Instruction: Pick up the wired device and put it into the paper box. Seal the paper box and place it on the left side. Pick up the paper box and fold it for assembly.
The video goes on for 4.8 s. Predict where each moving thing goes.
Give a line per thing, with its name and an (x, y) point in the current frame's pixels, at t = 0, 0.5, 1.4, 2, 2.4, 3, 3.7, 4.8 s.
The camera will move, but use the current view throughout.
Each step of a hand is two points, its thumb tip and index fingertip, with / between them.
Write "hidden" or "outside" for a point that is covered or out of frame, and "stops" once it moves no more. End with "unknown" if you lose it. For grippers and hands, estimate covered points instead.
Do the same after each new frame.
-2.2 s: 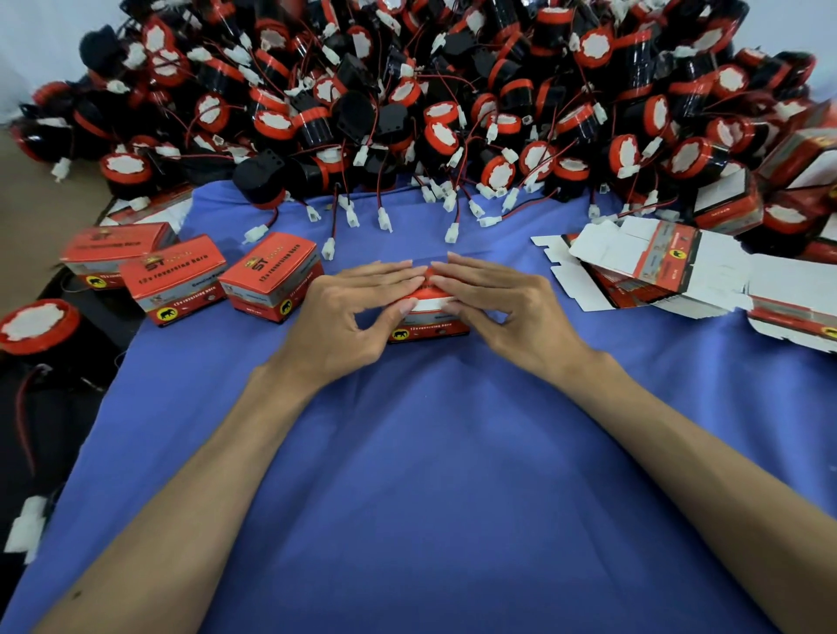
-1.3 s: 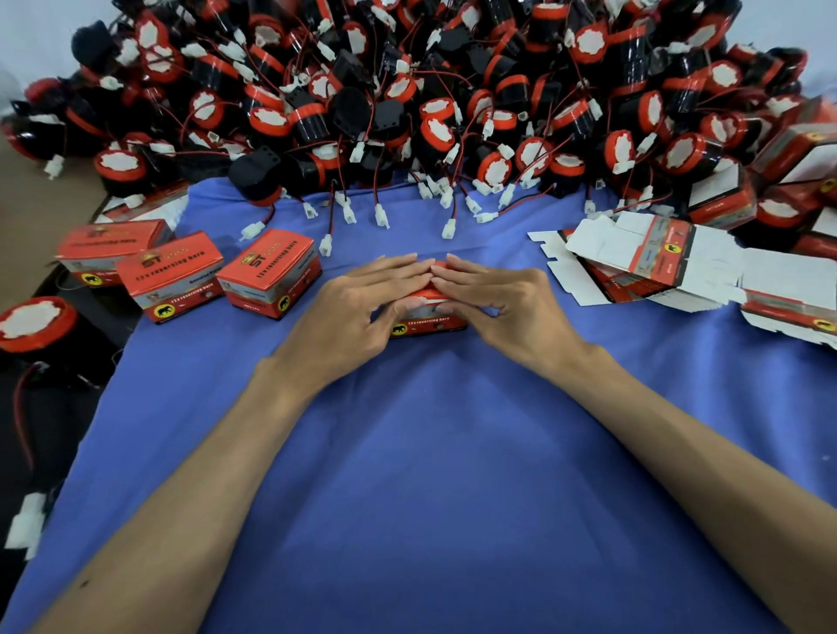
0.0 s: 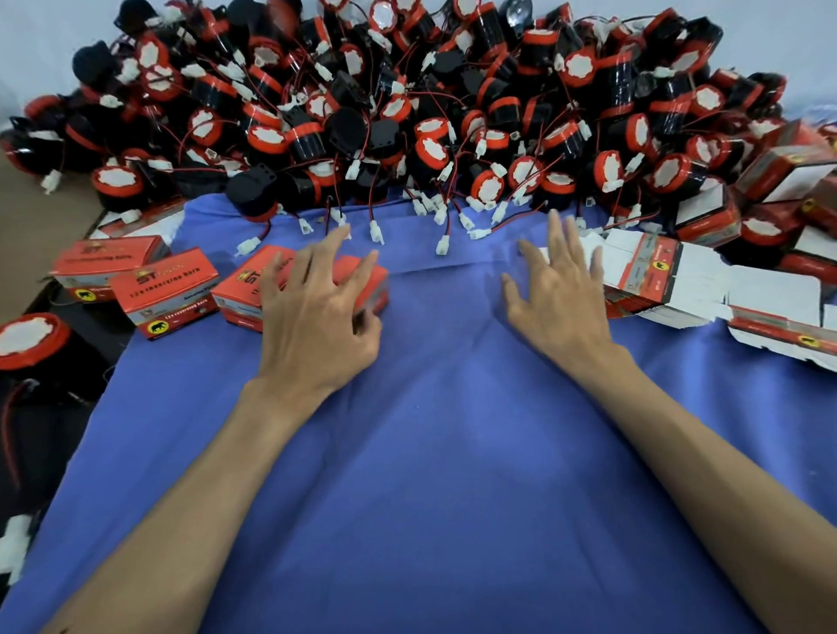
red printed paper box: (351, 288) (244, 285) stops
red printed paper box: (251, 288) (177, 293) stops
red printed paper box: (166, 292) (84, 310) stops
red printed paper box: (106, 264) (88, 260) stops
red and white folding carton: (647, 271) (643, 268) (440, 295) (446, 311) (367, 225) (418, 255) (428, 280) (435, 290)
flat red and white carton blank: hidden hidden (419, 363) (443, 317) (456, 290) (595, 265) stops
left hand: (364, 306)/(366, 261) (345, 303)/(300, 261) (377, 274)/(364, 251) (406, 305)/(388, 330) (323, 254)/(331, 297) (386, 275)/(373, 305) (374, 270)/(372, 303) (448, 331)/(413, 247)
right hand: (505, 275)/(521, 242) (524, 287)/(571, 256) (496, 249)/(473, 250) (525, 235)/(451, 258) (505, 260)/(488, 277) (510, 236)/(464, 265) (467, 281)/(444, 290) (479, 293)/(457, 240)

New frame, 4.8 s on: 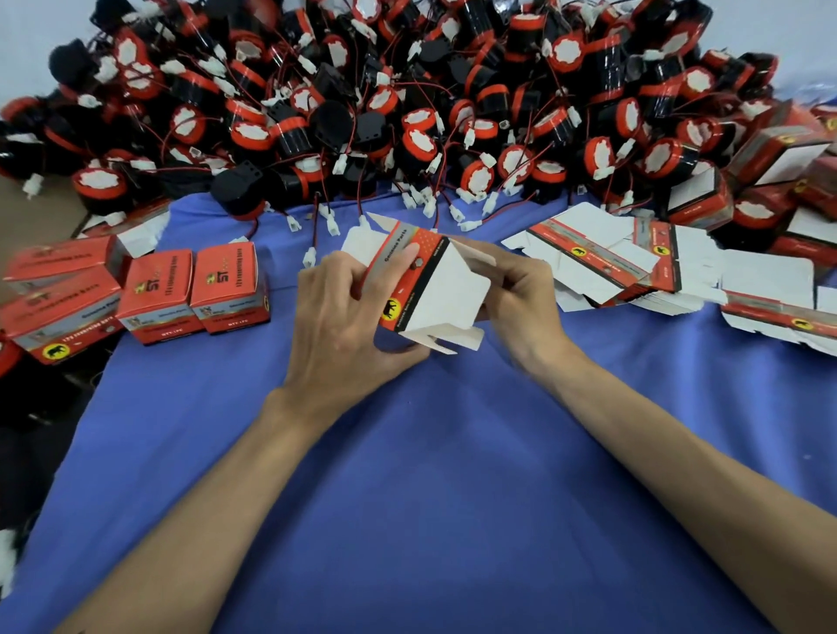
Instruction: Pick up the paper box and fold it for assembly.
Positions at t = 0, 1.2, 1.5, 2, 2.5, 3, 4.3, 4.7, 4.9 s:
red and white folding carton: (418, 284) (387, 295) (388, 304) (385, 295) (401, 306) (397, 301) (404, 309) (412, 309) (423, 308)
left hand: (438, 325)/(398, 240) (369, 279)/(341, 265) (358, 286)/(352, 268) (350, 288)/(352, 261) (371, 294)/(371, 269) (371, 307)/(376, 256) (406, 285)/(403, 269) (413, 291)/(408, 270) (423, 303)/(425, 275)
right hand: (469, 285)/(445, 232) (417, 307)/(412, 260) (405, 305)/(412, 270) (422, 278)/(411, 256) (417, 286)/(404, 263) (439, 262)/(419, 216) (404, 287)/(409, 257) (401, 303)/(415, 269) (417, 303)/(416, 269)

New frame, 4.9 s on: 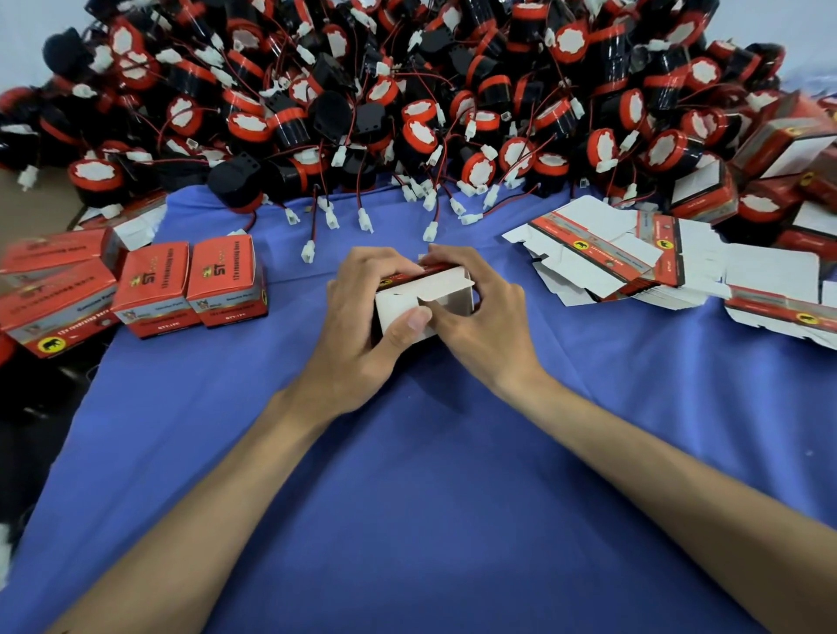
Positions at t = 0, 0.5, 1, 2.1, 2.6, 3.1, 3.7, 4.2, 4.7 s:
red and white folding carton: (422, 302) (421, 303) (398, 301) (398, 299) (403, 295) stops
left hand: (423, 297)/(425, 268) (423, 296)/(417, 260) (390, 281)/(388, 254) (386, 293)/(387, 243) (389, 297)/(387, 247) (385, 276)/(401, 256) (415, 290)/(395, 244) (390, 300)/(396, 255) (390, 287)/(388, 251)
right hand: (417, 297)/(415, 263) (423, 298)/(417, 256) (434, 271)/(405, 223) (432, 282)/(399, 258) (428, 272)/(409, 252) (423, 285)/(411, 249) (445, 279)/(421, 238) (412, 293)/(415, 254) (410, 299)/(417, 247)

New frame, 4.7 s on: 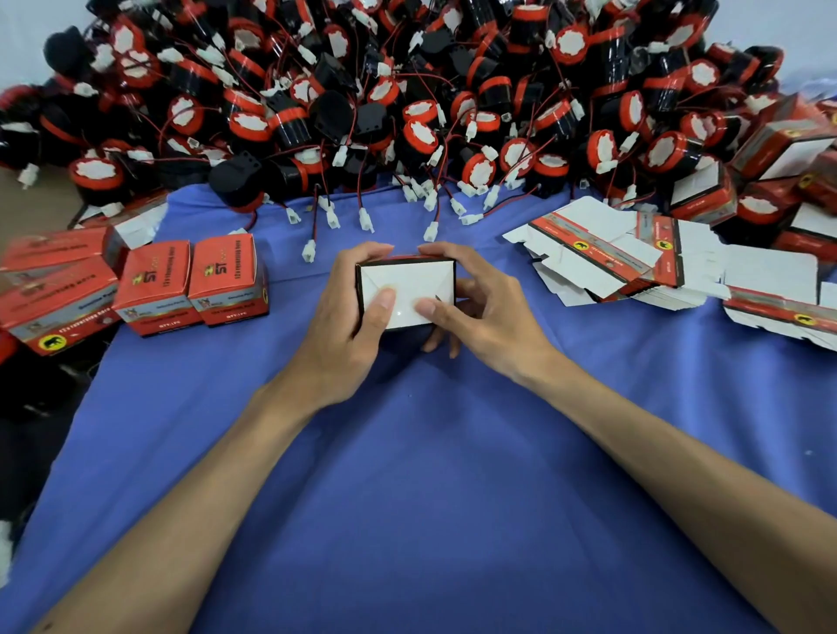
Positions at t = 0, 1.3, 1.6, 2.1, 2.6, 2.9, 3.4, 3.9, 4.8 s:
red and white folding carton: (405, 293) (395, 253) (399, 257) (406, 257) (417, 275) (414, 284) (417, 293) (423, 297) (383, 285)
left hand: (391, 286)/(388, 250) (374, 250)/(358, 234) (398, 278)/(383, 251) (410, 286)/(399, 254) (412, 312)/(371, 259) (396, 281)/(353, 251) (387, 284)/(391, 252) (388, 286)/(382, 254) (367, 291)/(369, 269)
right hand: (411, 298)/(417, 247) (429, 283)/(423, 232) (430, 291)/(450, 208) (443, 286)/(462, 213) (438, 290)/(442, 235) (451, 292)/(446, 252) (438, 287)/(442, 256) (433, 283)/(445, 256) (446, 261)/(416, 291)

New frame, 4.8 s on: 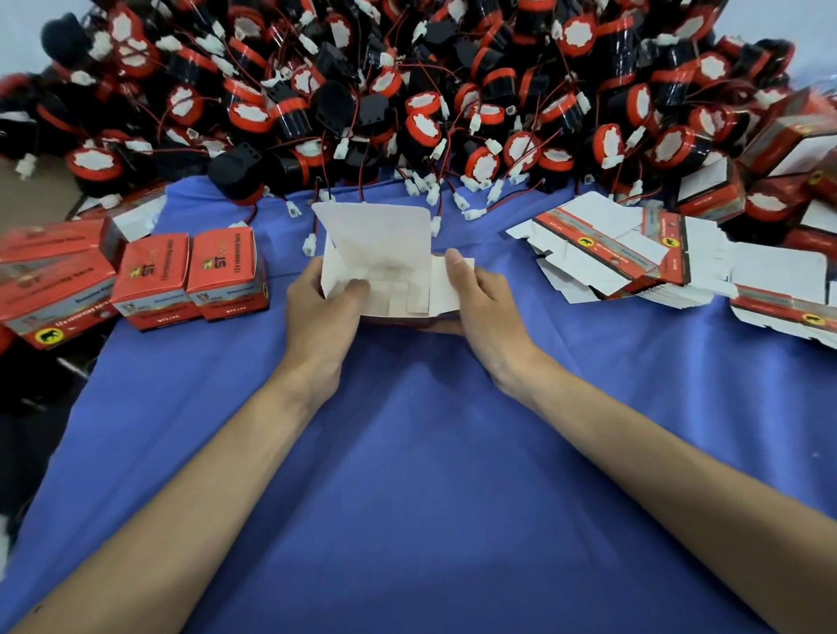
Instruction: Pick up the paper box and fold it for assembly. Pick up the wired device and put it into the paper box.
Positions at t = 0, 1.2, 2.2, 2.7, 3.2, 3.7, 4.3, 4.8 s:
red and white folding carton: (382, 278) (413, 275) (382, 252) (378, 256) (383, 232) stops
black and red wired horn: (422, 133) (422, 133) (429, 150) (483, 259) (401, 292) (434, 271) (363, 224) (355, 238)
left hand: (366, 284)/(368, 262) (358, 235)/(383, 225) (359, 266)/(308, 215) (401, 299)/(400, 264) (418, 282)/(417, 230) (443, 287)/(414, 241) (360, 241)/(347, 227) (355, 237)/(352, 223)
right hand: (447, 254)/(416, 284) (444, 239)/(403, 240) (494, 211)/(481, 214) (558, 3)/(549, 39) (453, 55)/(443, 56) (416, 63)/(424, 75) (419, 250)/(419, 247) (404, 235)/(392, 234)

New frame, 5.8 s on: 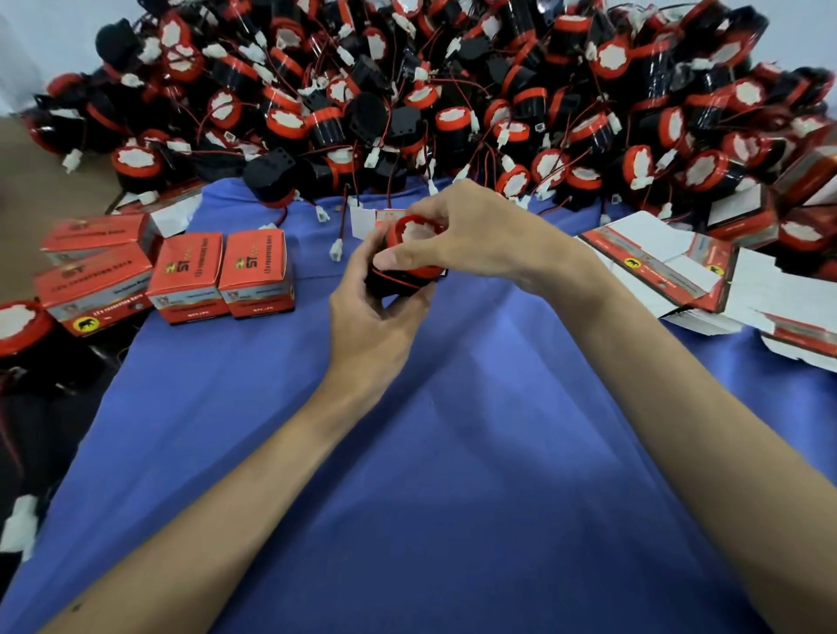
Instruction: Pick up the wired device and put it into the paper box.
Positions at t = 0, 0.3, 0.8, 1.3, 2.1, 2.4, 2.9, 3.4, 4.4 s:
red and white folding carton: (382, 225) (382, 225) (382, 225) (382, 225) (445, 298) (438, 299) (434, 295) (432, 287) (431, 285)
black and red wired horn: (407, 254) (407, 256) (417, 269) (456, 238) (422, 248) (432, 262) (430, 270) stops
left hand: (430, 282)/(396, 224) (431, 280)/(394, 224) (421, 315)/(417, 248) (379, 244)/(384, 216) (421, 305)/(408, 301) (423, 306)/(404, 306) (419, 301)/(394, 299) (413, 298)/(402, 282) (408, 298)/(410, 293)
right hand: (371, 259)/(425, 257) (385, 281)/(370, 215) (427, 316)/(378, 242) (454, 271)/(456, 233) (415, 281)/(429, 235) (431, 292)/(447, 247) (438, 282)/(411, 247) (426, 277)/(421, 212) (452, 261)/(441, 231)

